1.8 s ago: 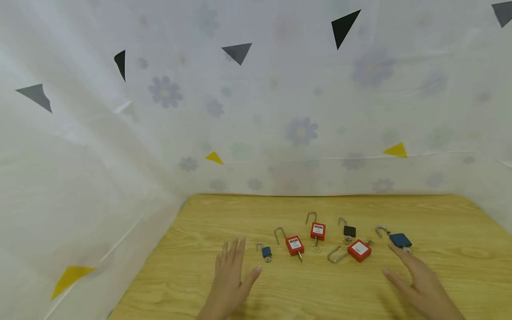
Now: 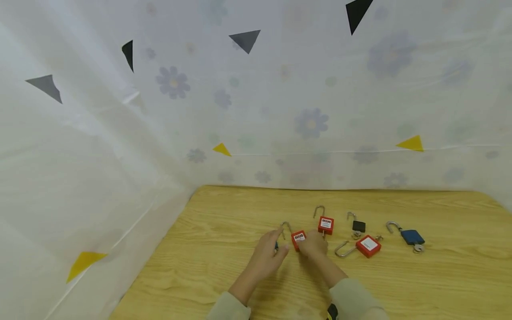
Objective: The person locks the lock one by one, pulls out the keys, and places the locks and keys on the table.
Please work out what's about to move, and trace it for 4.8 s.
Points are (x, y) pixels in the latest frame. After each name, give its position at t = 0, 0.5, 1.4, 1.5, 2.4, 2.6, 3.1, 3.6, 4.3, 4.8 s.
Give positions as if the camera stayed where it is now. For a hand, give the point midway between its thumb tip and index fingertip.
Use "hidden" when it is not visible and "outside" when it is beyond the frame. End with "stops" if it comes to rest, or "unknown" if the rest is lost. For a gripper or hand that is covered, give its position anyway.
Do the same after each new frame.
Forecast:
red padlock with white label: (299, 240) (301, 246) (304, 258) (306, 258) (316, 263) (317, 263) (333, 246) (334, 244) (334, 247) (334, 248)
silver key: hidden (305, 260) (310, 278) (311, 279) (319, 284) (320, 284) (331, 263) (333, 265) (333, 268) (334, 269)
left hand: (287, 236) (290, 231) (303, 223) (305, 221) (319, 228) (316, 223) (336, 262) (334, 263) (337, 268) (336, 269)
right hand: (305, 245) (307, 247) (309, 255) (310, 256) (319, 259) (321, 258) (339, 243) stops

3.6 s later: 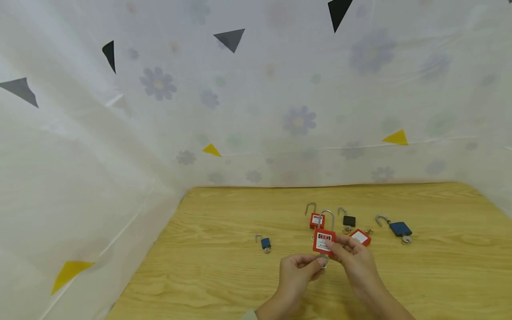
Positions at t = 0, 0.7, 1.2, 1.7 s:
red padlock with white label: (324, 241) (324, 245) (325, 245) (343, 223)
right hand: (331, 238) (333, 241) (333, 240) (346, 224)

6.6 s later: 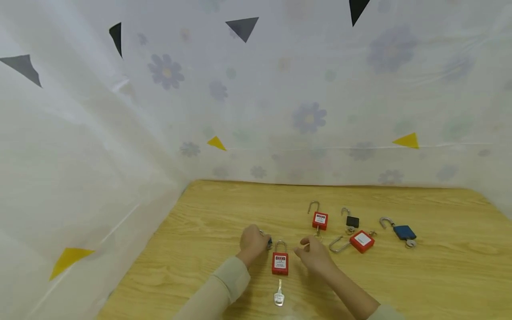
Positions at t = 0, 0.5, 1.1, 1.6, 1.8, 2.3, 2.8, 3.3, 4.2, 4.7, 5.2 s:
small blue padlock: (269, 241) (268, 236) (266, 234) (271, 226) (285, 228) (313, 251) (326, 266) (334, 274) (334, 276) (323, 262) (323, 258)
small silver key with ring: (269, 247) hidden hidden hidden hidden (314, 266) (326, 286) (333, 292) (334, 295) (322, 278) (323, 274)
left hand: (269, 240) (268, 240) (268, 239) (279, 230) (292, 231) (319, 253) (335, 270) (342, 277) (342, 276) (330, 260) (330, 256)
right hand: (301, 250) (324, 278) (333, 293) (333, 293) (332, 293) (334, 279) (321, 248) (333, 261) (336, 269) (336, 261) (328, 273)

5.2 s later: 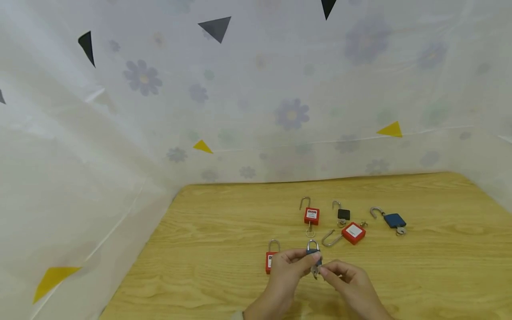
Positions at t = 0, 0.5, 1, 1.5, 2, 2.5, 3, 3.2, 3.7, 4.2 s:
small blue padlock: (314, 255) (314, 254) (295, 233) (286, 234) (290, 240) (296, 246) (303, 263) (303, 265) (304, 269) (306, 270)
small silver key with ring: (316, 271) (316, 272) (307, 282) (303, 296) stops
left hand: (321, 252) (320, 252) (302, 232) (292, 233) (295, 239) (301, 247) (305, 261) (306, 263) (305, 267) (307, 270)
right hand: (321, 269) (319, 271) (314, 285) (310, 298) (312, 300) (327, 288) (390, 278) (401, 283) stops

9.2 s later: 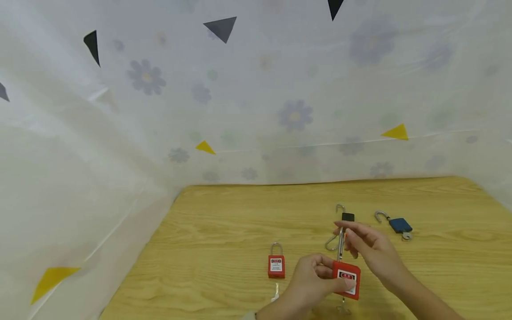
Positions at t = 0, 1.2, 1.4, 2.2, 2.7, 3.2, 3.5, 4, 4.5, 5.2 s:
red padlock with white label: (346, 280) (334, 263) (327, 255) (328, 255) (329, 257) (328, 256) (329, 254) (330, 255) (320, 238) (323, 252)
silver key with ring: (343, 306) (336, 288) (332, 280) (332, 280) (333, 283) (334, 282) (333, 280) (335, 281) (331, 291) (345, 303)
left hand: (348, 274) (337, 260) (331, 251) (332, 251) (334, 252) (334, 248) (334, 246) (335, 247) (325, 232) (328, 245)
right hand: (344, 227) (349, 235) (337, 270) (334, 279) (337, 284) (340, 283) (337, 280) (339, 283) (336, 296) (353, 309)

